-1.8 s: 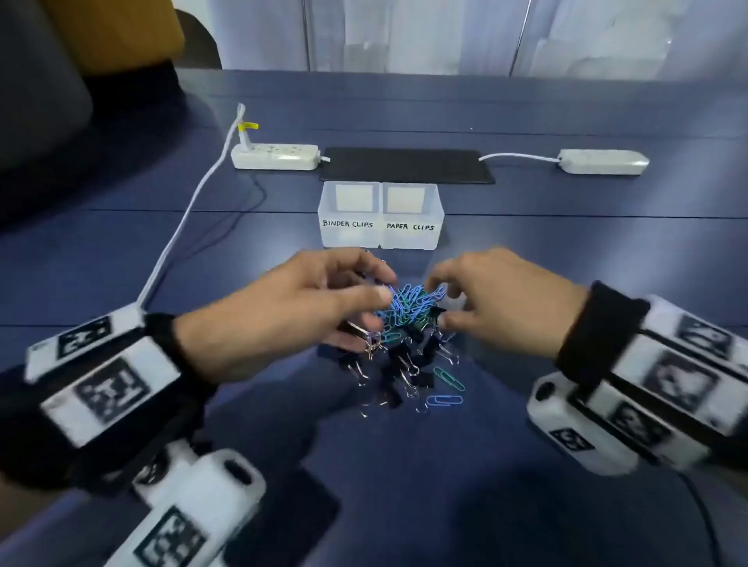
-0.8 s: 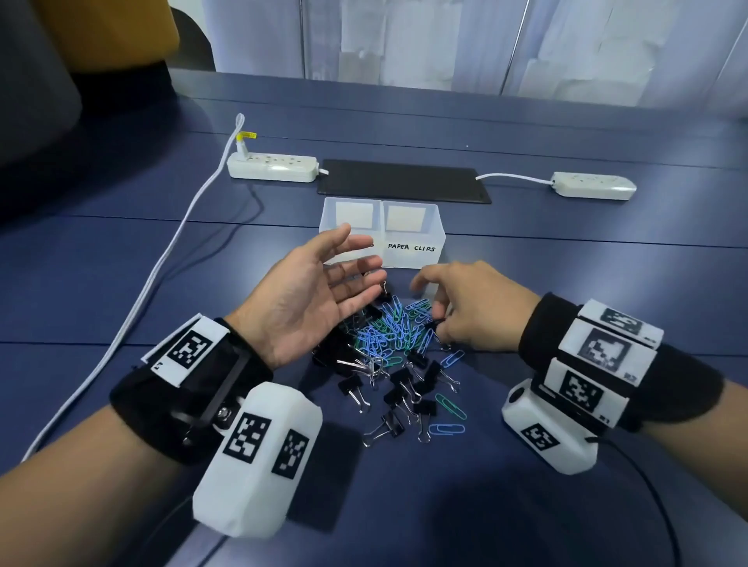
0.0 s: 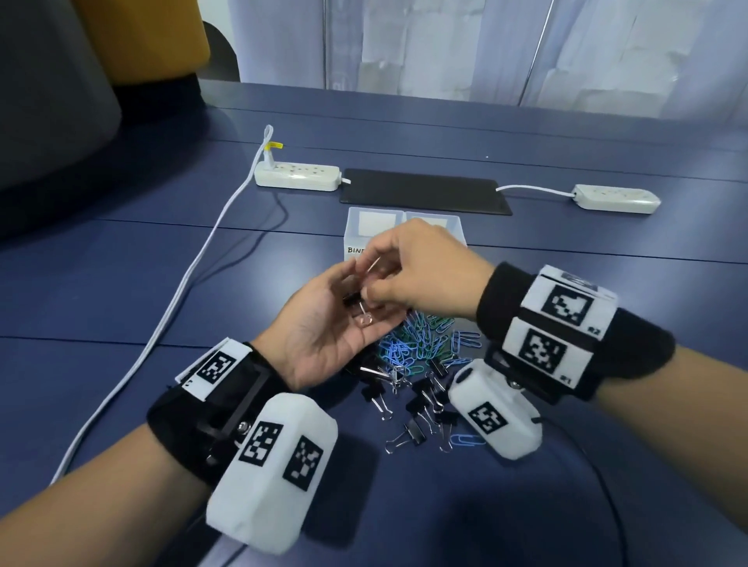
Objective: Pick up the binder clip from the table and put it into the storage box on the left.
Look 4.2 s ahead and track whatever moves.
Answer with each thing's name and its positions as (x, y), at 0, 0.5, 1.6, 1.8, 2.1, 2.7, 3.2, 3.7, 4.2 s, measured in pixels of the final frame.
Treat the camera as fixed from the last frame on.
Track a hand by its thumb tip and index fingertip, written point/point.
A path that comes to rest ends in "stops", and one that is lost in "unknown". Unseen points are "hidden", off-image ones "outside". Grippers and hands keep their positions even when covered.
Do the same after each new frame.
small black binder clip: (356, 306) (309, 284) (294, 280) (321, 279) (307, 279) (319, 287) (302, 281) (323, 291) (308, 289)
small black binder clip: hidden hidden (362, 288) (332, 259) (311, 277) (323, 288) (307, 282) hidden hidden
small pale yellow binder clip: hidden hidden hidden hidden hidden (345, 254) (321, 276) (322, 282) (324, 287)
left hand: (361, 261)/(393, 270) (301, 243)/(340, 257) (296, 243)/(321, 251) (324, 239)/(351, 246) (300, 245)/(337, 251) (326, 252)/(348, 261) (305, 250)/(330, 256) (337, 259)/(357, 258) (310, 254)/(336, 259)
right hand: (367, 292)/(354, 281) (396, 320)/(379, 309) (362, 297)/(354, 293) (330, 269)/(316, 251) (393, 275)/(370, 277) (342, 268)/(328, 256) (404, 311)/(395, 302) (335, 290)/(331, 278) (375, 327)/(376, 305)

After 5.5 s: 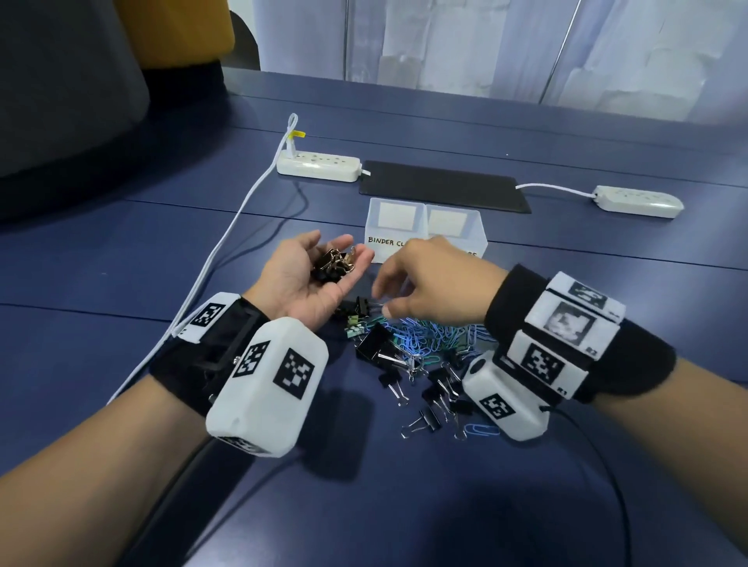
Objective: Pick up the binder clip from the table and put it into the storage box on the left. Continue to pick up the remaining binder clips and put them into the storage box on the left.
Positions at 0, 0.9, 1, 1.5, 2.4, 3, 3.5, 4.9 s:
small black binder clip: (331, 267) (344, 271) (358, 273) (320, 260) (342, 272) hidden hidden hidden
small black binder clip: (360, 307) (381, 249) (363, 250) (313, 252) hidden hidden hidden hidden
yellow binder clip: (353, 320) (353, 320) (353, 320) (353, 320) (349, 262) hidden hidden hidden
small black binder clip: hidden hidden hidden (338, 316) (338, 316) (338, 316) (338, 316) (334, 259)
left hand: (326, 231)/(357, 238) (346, 230)/(372, 244) (361, 233)/(389, 242) (308, 228)/(346, 234) (348, 234)/(377, 239) (407, 183)/(414, 183) (397, 226)/(410, 237) (311, 260)/(327, 260)
right hand: (383, 311)/(373, 300) (392, 253)/(382, 245) (370, 252)/(363, 243) (364, 318)/(358, 296) (343, 241)/(344, 240) (450, 248)/(445, 253) (453, 283)/(447, 287) (335, 277)/(326, 259)

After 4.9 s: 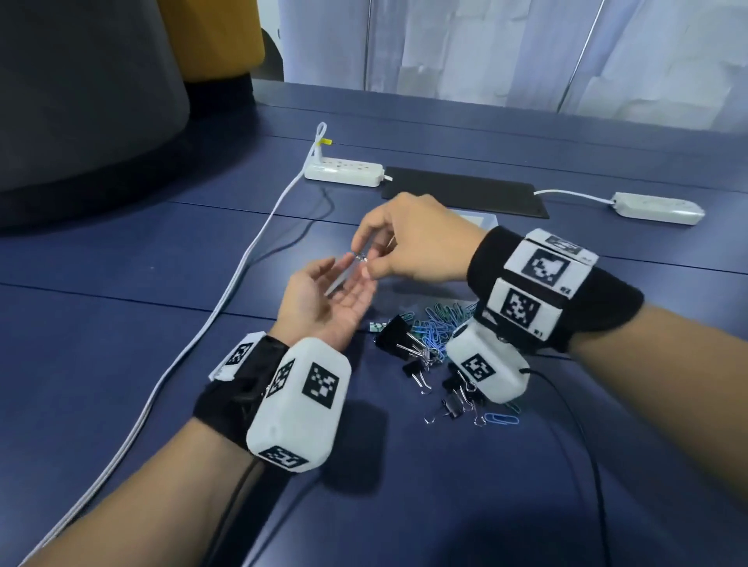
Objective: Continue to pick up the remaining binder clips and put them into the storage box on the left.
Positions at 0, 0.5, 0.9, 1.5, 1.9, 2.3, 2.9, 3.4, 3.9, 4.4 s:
large black binder clip: (394, 337) (394, 336) (407, 287) (351, 275) (354, 277) (374, 284) (350, 274) (365, 294) (319, 268) (359, 284)
small black binder clip: (361, 257) (344, 290) (358, 305) (356, 291) (361, 295) hidden hidden hidden hidden hidden
black binder clip: hidden hidden (413, 346) (413, 346) (421, 333) (388, 269) (336, 280) hidden hidden hidden
lavender patterned binder clip: hidden hidden (432, 361) (432, 361) (432, 361) (426, 353) (418, 341) (374, 279) (326, 266) (364, 291)
mint green binder clip: (378, 326) (378, 326) (378, 326) (378, 326) (378, 326) (378, 326) (378, 326) (377, 329) (377, 333) (393, 260)
left hand: (340, 257)/(355, 257) (330, 252)/(361, 252) (359, 264)/(383, 266) (336, 249)/(372, 254) (344, 248)/(374, 256) (369, 255)/(399, 260) (332, 256)/(369, 256) (366, 266)/(390, 268) (319, 245)/(344, 239) (359, 263)/(381, 265)
right hand: (364, 272)/(355, 256) (388, 357)/(379, 324) (405, 312)/(394, 284) (422, 341)/(398, 328) (419, 341)/(415, 328) (394, 275)/(395, 266) (423, 351)/(398, 341) (369, 284)/(366, 277) (376, 343)/(364, 328) (393, 272)/(388, 259)

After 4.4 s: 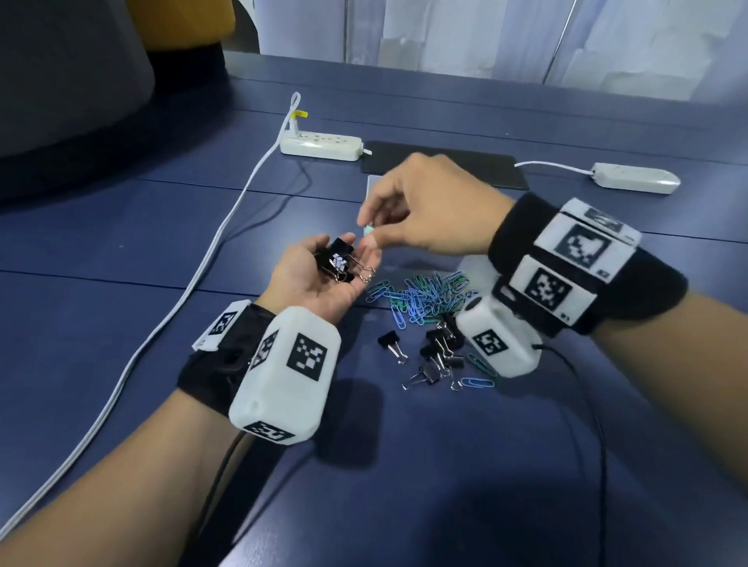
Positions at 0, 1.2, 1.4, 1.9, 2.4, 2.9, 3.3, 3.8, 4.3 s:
large black binder clip: (335, 257) (367, 269) (363, 259) (362, 257) (369, 263) (377, 257) hidden hidden hidden
lavender patterned binder clip: (339, 262) (359, 263) (362, 263) (362, 259) (371, 267) hidden hidden hidden hidden
mint green binder clip: (368, 230) (361, 265) (350, 256) (348, 253) (358, 259) hidden hidden hidden hidden
black binder clip: (389, 340) (376, 261) (372, 271) hidden hidden hidden hidden hidden hidden
left hand: (334, 235)/(356, 236) (373, 237)/(399, 233) (359, 236)/(385, 234) (357, 231)/(383, 232) (367, 237)/(393, 237) (395, 219)/(399, 225) (394, 175)/(410, 156) (413, 180)/(420, 183) (415, 204)/(424, 192)
right hand: (367, 241)/(362, 229) (365, 249)/(354, 235) (389, 260)/(387, 253) (435, 344)/(422, 329) (425, 267)/(433, 255) (432, 224)/(435, 226) (448, 264)/(450, 270) (474, 270)/(476, 277) (478, 263)/(481, 270)

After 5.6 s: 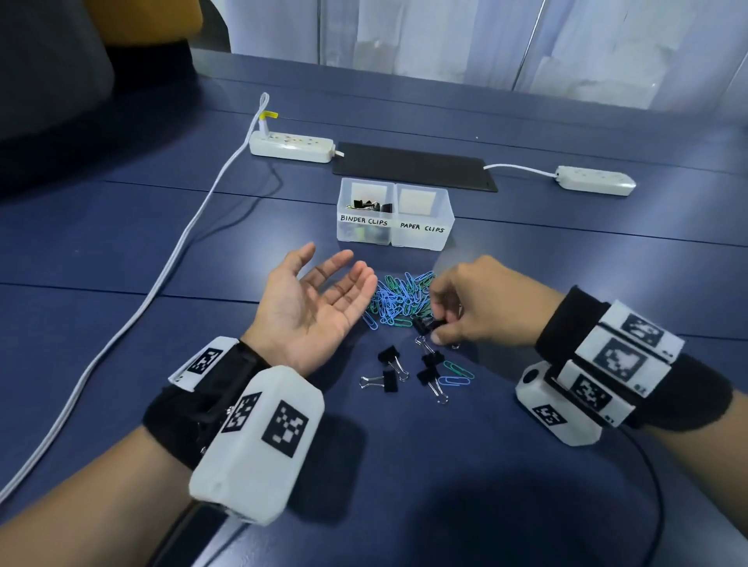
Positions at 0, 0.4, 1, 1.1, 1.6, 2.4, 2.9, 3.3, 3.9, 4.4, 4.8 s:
black binder clip: (429, 378) (429, 378) (429, 378) (429, 378) (429, 378) (429, 378) (429, 378) (429, 378) (429, 378) (443, 403) (358, 309)
black binder clip: (432, 358) (432, 358) (432, 358) (432, 358) (432, 358) (432, 358) (432, 358) (425, 360) (365, 305) (349, 300) hidden
black binder clip: (421, 325) (421, 325) (420, 326) (421, 326) (425, 327) (418, 345) (372, 297) (338, 291) hidden hidden hidden
black binder clip: (436, 324) (443, 309) (340, 294) (341, 292) (346, 296) (343, 297) (360, 308) (331, 289) hidden hidden hidden
left hand: (321, 243)/(353, 254) (335, 248)/(366, 259) (329, 260)/(373, 264) (329, 255)/(373, 261) (341, 254)/(379, 264) (339, 256)/(376, 264) (352, 262)/(393, 273) (314, 254)/(371, 262) (349, 269)/(393, 274) (323, 264)/(375, 272) (361, 278)/(393, 281)
right hand: (433, 339)/(443, 322) (441, 323)/(423, 305) (435, 330)/(411, 317) (429, 334)/(412, 321) (424, 326)/(425, 323) (432, 346)/(404, 342) (386, 308)/(364, 290) (416, 372)/(412, 349) (368, 296)/(379, 285) (418, 406)/(423, 383) (350, 310)/(356, 289)

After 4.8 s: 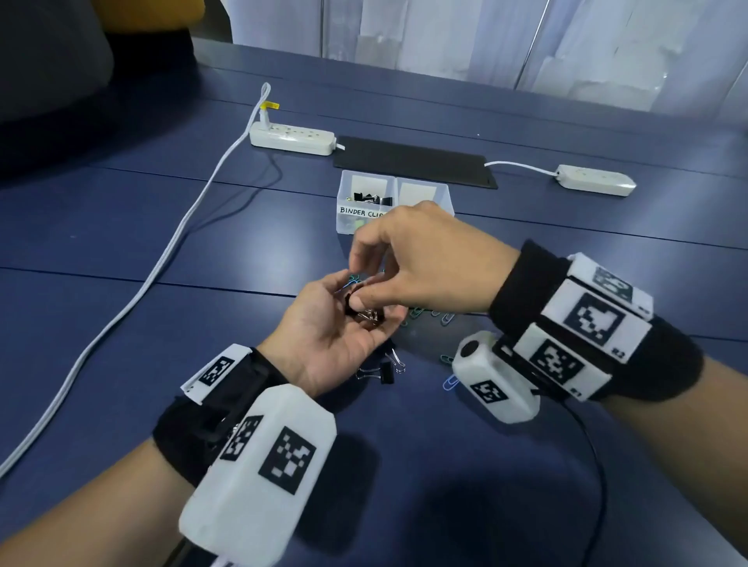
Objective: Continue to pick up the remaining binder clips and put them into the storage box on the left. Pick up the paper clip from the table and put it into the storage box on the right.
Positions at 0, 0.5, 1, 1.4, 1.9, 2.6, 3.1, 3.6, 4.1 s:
black binder clip: (385, 372) (385, 372) (385, 372) (361, 377) (350, 256) hidden hidden hidden hidden
black binder clip: (387, 348) (387, 348) (344, 288) (307, 270) (336, 284) hidden hidden hidden hidden
black binder clip: (356, 299) (325, 287) hidden hidden hidden hidden hidden hidden hidden
bunch of blue and green paper clips: (399, 293) (399, 293) (399, 293) (399, 293) (399, 293) (399, 293) (399, 293) (399, 293) (397, 316)
left hand: (360, 270)/(392, 273) (313, 254)/(352, 255) (345, 262)/(373, 259) (299, 242)/(330, 240) (337, 250)/(358, 249) (380, 157)/(393, 162) (378, 198)/(388, 193) (386, 226)/(393, 207) (368, 311)/(389, 301)
right hand: (348, 300)/(355, 280) (379, 358)/(375, 350) (339, 282)/(332, 266) (364, 399)/(339, 377) (350, 276)/(343, 262) (440, 292)/(428, 278) (455, 291)/(445, 280) (446, 290)/(410, 254) (432, 308)/(406, 281)

